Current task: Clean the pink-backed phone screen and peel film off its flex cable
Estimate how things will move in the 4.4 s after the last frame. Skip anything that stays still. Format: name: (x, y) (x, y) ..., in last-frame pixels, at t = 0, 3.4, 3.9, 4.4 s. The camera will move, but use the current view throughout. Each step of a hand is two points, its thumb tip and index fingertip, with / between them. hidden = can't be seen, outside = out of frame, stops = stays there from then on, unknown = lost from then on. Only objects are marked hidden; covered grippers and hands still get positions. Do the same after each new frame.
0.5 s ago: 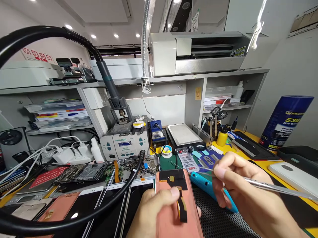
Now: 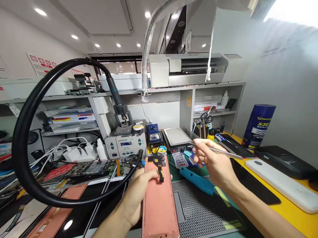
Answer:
pink-backed phone screen with flex cable: (159, 197) hidden hidden (171, 197)
blue handheld rotary tool: (197, 180) (225, 141) (226, 140) (225, 138)
right hand: (196, 140)/(195, 143) (229, 142)/(229, 140) (229, 144)/(229, 141) (225, 135)/(226, 132)

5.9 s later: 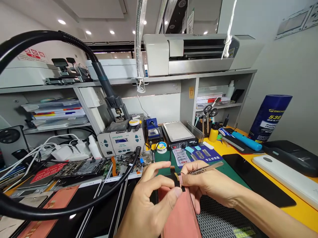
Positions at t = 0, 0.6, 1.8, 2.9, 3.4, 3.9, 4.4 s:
pink-backed phone screen with flex cable: (179, 215) (171, 225) (175, 223) (179, 213) (180, 211) (179, 211) (185, 214)
metal tweezers: (204, 169) (200, 180) (201, 181) (204, 176) (204, 174) (203, 174) (203, 171)
left hand: (177, 188)/(179, 198) (174, 181)/(175, 182) (176, 188)/(180, 186) (186, 196)/(187, 185) (179, 188)/(184, 182) (180, 185)/(183, 182) (180, 185)/(181, 180)
right hand: (177, 179)/(187, 185) (175, 195)/(183, 199) (175, 203)/(181, 198) (178, 189)/(182, 186) (178, 188)/(186, 191) (177, 182)/(183, 186) (178, 181)/(183, 186)

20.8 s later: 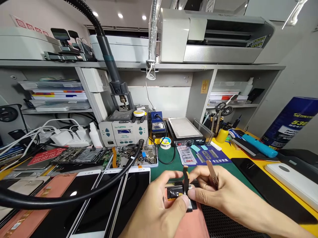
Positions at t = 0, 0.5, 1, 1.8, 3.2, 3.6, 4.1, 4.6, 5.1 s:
pink-backed phone screen with flex cable: (190, 220) (192, 224) (192, 228) (182, 211) (187, 221) (187, 217) (187, 219) (189, 219) (190, 219)
metal tweezers: (212, 175) (210, 181) (195, 190) (198, 215) (203, 170) (204, 172) (204, 173) (206, 172) (206, 174)
left hand: (197, 197)/(191, 177) (202, 210)/(195, 181) (196, 209)/(198, 191) (208, 220)/(199, 194) (189, 184)/(195, 185) (186, 182)/(193, 187) (183, 184)/(184, 192) (187, 185)/(187, 194) (189, 184)/(189, 193)
right hand: (187, 190)/(189, 190) (188, 201)/(198, 204) (193, 199)/(197, 210) (199, 210)/(195, 210) (197, 159)/(201, 175) (201, 158)/(202, 172) (199, 160)/(205, 179) (202, 160)/(208, 176) (202, 161)/(207, 176)

